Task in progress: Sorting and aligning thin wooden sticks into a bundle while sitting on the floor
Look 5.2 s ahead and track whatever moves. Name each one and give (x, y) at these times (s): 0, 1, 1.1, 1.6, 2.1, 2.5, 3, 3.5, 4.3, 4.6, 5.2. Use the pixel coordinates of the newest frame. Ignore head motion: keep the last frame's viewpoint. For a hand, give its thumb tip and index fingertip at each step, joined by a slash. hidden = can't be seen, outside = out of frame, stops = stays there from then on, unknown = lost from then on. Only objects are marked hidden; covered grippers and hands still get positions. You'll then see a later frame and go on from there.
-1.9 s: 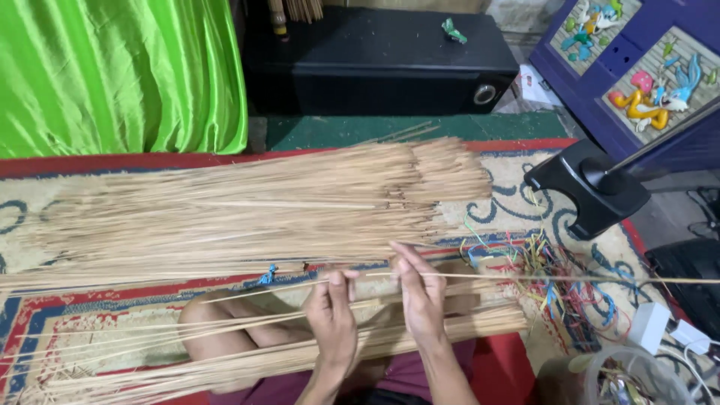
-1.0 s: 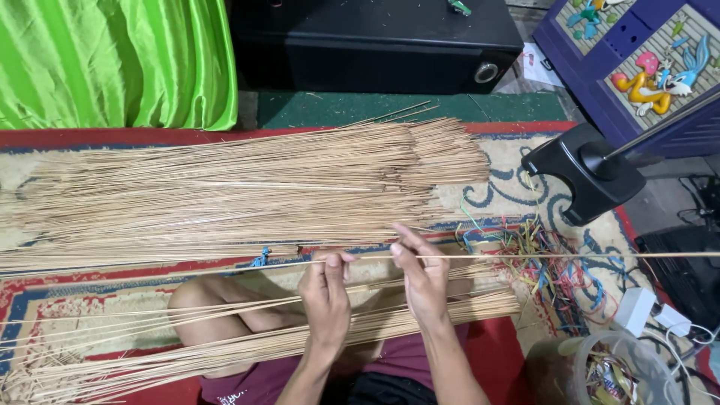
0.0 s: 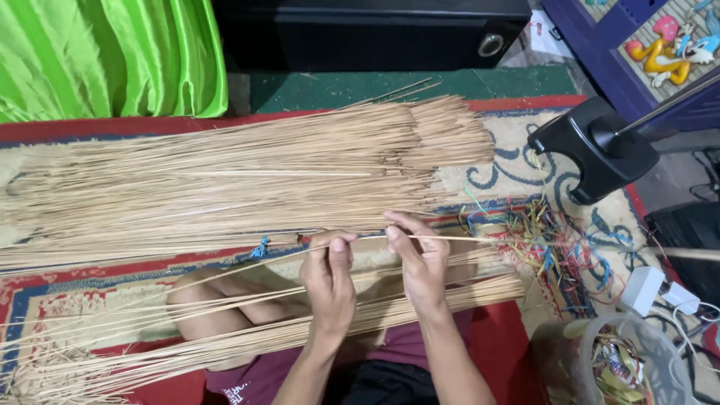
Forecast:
long thin wooden stick: (388, 236) (365, 236) (354, 241) (346, 263) (339, 265) (325, 262) (321, 257) (308, 256) (312, 261) (314, 268) (317, 275)
left hand: (337, 242)/(352, 238) (323, 235)/(337, 238) (312, 232)/(327, 240) (349, 264)/(360, 260) (338, 272)/(356, 261) (332, 257)/(344, 257) (332, 252)/(343, 256) (323, 247)/(338, 250) (331, 251)/(348, 260) (349, 255)/(361, 267) (378, 259)/(378, 267)
right hand: (390, 230)/(387, 214) (408, 226)/(403, 213) (421, 224)/(410, 215) (405, 247)/(395, 253) (405, 251)/(398, 267) (395, 253)/(388, 272) (397, 249)/(388, 252) (426, 234)/(414, 237) (422, 254)/(405, 258) (382, 263)/(385, 260) (401, 245)/(399, 266)

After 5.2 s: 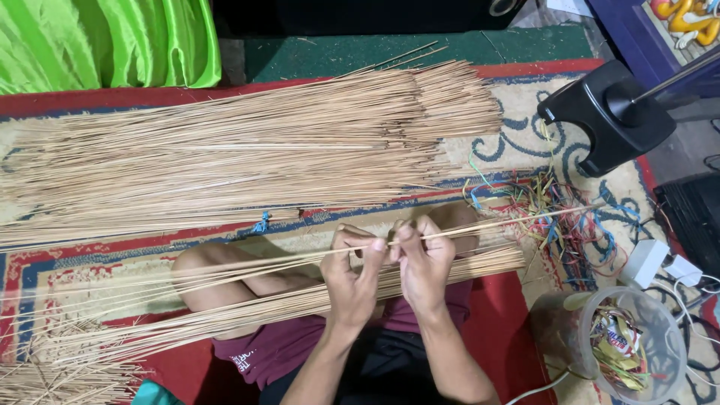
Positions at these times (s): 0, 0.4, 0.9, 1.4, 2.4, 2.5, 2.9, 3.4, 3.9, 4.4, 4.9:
long thin wooden stick: (315, 254) (313, 251) (313, 280) (317, 252) (321, 268) (323, 261) (323, 258) (316, 239) (322, 238) (335, 254) (332, 237)
left hand: (378, 238)/(378, 246) (357, 233)/(360, 257) (384, 254)/(394, 257) (365, 241)/(372, 237) (382, 248)/(386, 254) (373, 243)/(378, 248) (366, 242)/(372, 247) (368, 229)/(370, 236) (364, 234)/(365, 227) (380, 242)/(383, 248) (355, 229)/(363, 239)
right hand: (401, 223)/(400, 244) (381, 252)/(389, 252) (408, 236)/(415, 243) (406, 240)/(401, 239) (433, 227)/(403, 245) (406, 242)/(393, 246) (399, 245)/(389, 235) (387, 231)/(387, 228) (405, 227)/(399, 229) (427, 214)/(417, 229) (418, 238)/(381, 222)

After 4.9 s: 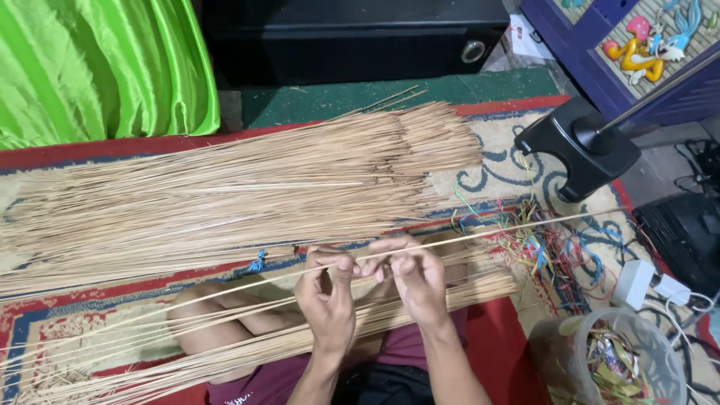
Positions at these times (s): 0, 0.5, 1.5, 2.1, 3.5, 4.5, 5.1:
long thin wooden stick: (324, 267) (314, 265) (318, 271) (309, 262) (324, 281) (314, 261) (303, 257)
left hand: (345, 257)/(353, 267) (336, 256)/(346, 264) (342, 263)/(349, 266) (321, 253)/(335, 262) (368, 263)/(371, 268) (351, 254)/(354, 256) (336, 252)/(341, 256)
right hand: (403, 263)/(370, 251) (383, 258)/(378, 251) (409, 258)/(384, 244) (386, 256)/(369, 287) (396, 235)/(393, 254) (387, 246)/(376, 252) (402, 259)/(396, 257)

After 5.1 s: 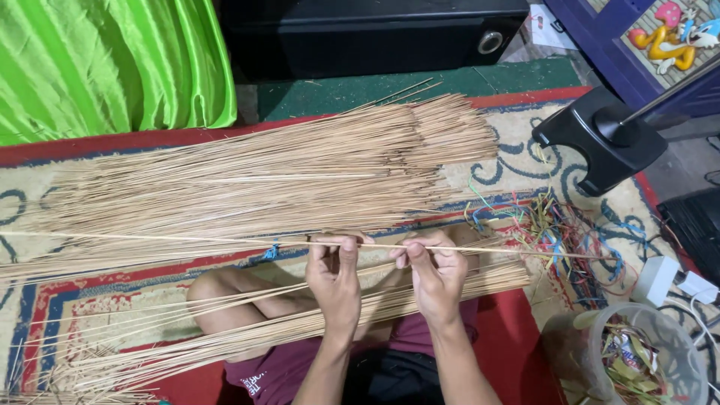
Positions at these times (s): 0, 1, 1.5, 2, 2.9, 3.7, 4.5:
long thin wooden stick: (315, 243) (328, 244) (336, 257) (326, 265) (294, 252) (293, 247) (296, 252)
left hand: (348, 238)/(352, 243) (368, 239)/(377, 244) (384, 249)/(393, 254) (384, 252)/(396, 253) (355, 248)/(370, 253) (342, 241)/(353, 250) (357, 241)/(340, 221)
right hand: (412, 247)/(406, 246) (436, 240)/(429, 242) (408, 251)/(406, 246) (410, 248)/(407, 258) (398, 263)/(376, 267) (386, 252)/(378, 262) (403, 232)/(399, 222)

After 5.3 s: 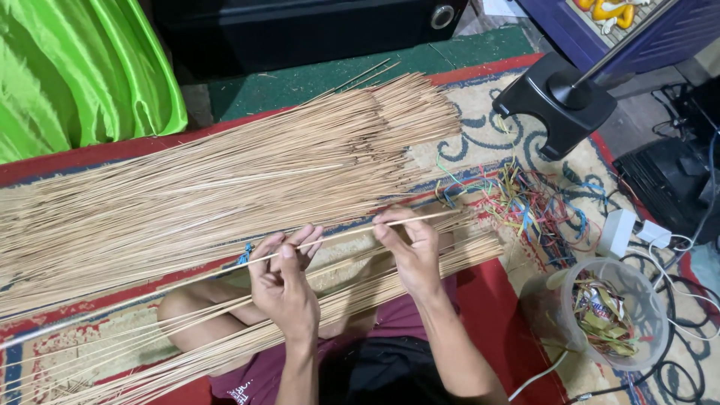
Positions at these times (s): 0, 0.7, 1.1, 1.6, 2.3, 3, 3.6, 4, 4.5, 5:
long thin wooden stick: (242, 266) (226, 269) (221, 275) (214, 283) (207, 272) (210, 259) (224, 283) (216, 297) (206, 272) (211, 254)
left hand: (288, 249)/(282, 238) (274, 258)/(274, 239) (305, 258)/(307, 249) (299, 259)/(309, 253) (313, 248)/(322, 236) (322, 252)/(329, 256) (311, 250)/(326, 248) (311, 244)/(320, 236) (299, 232)/(311, 230) (298, 214)/(307, 210)
right hand: (376, 229)/(376, 221) (391, 232)/(382, 231) (373, 243)/(368, 239) (377, 236)/(374, 269) (369, 243)/(369, 251) (397, 229)/(392, 241) (398, 220)/(381, 222) (361, 234)/(358, 245) (371, 213)/(363, 222) (349, 239)/(346, 250)

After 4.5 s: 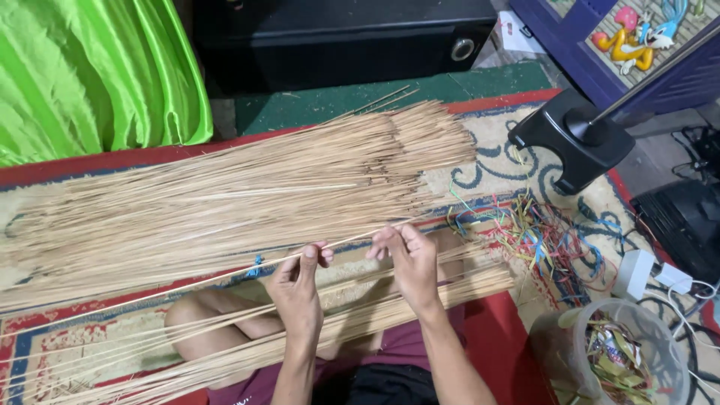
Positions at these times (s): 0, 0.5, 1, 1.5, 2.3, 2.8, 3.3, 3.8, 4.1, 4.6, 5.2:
long thin wooden stick: (219, 277) (225, 260) (226, 243) (231, 230) (217, 261) (213, 256) (208, 252) (222, 258) (234, 263) (250, 292) (244, 313)
left hand: (312, 245)/(323, 243) (312, 226)/(321, 224) (322, 230)/(322, 221) (259, 241)/(287, 265) (323, 235)/(327, 234) (326, 238)/(328, 238) (321, 238)/(313, 230) (323, 245)/(330, 239) (332, 252)/(316, 223) (309, 299)/(314, 278) (301, 319)/(299, 297)
right hand: (383, 231)/(375, 240) (359, 255)/(356, 267) (393, 205)/(370, 213) (412, 204)/(397, 209) (395, 230)/(387, 214) (382, 247)/(368, 232) (379, 236)/(377, 231) (394, 219)/(374, 209) (416, 231)/(405, 226) (429, 253)/(423, 255) (419, 282)/(414, 264)

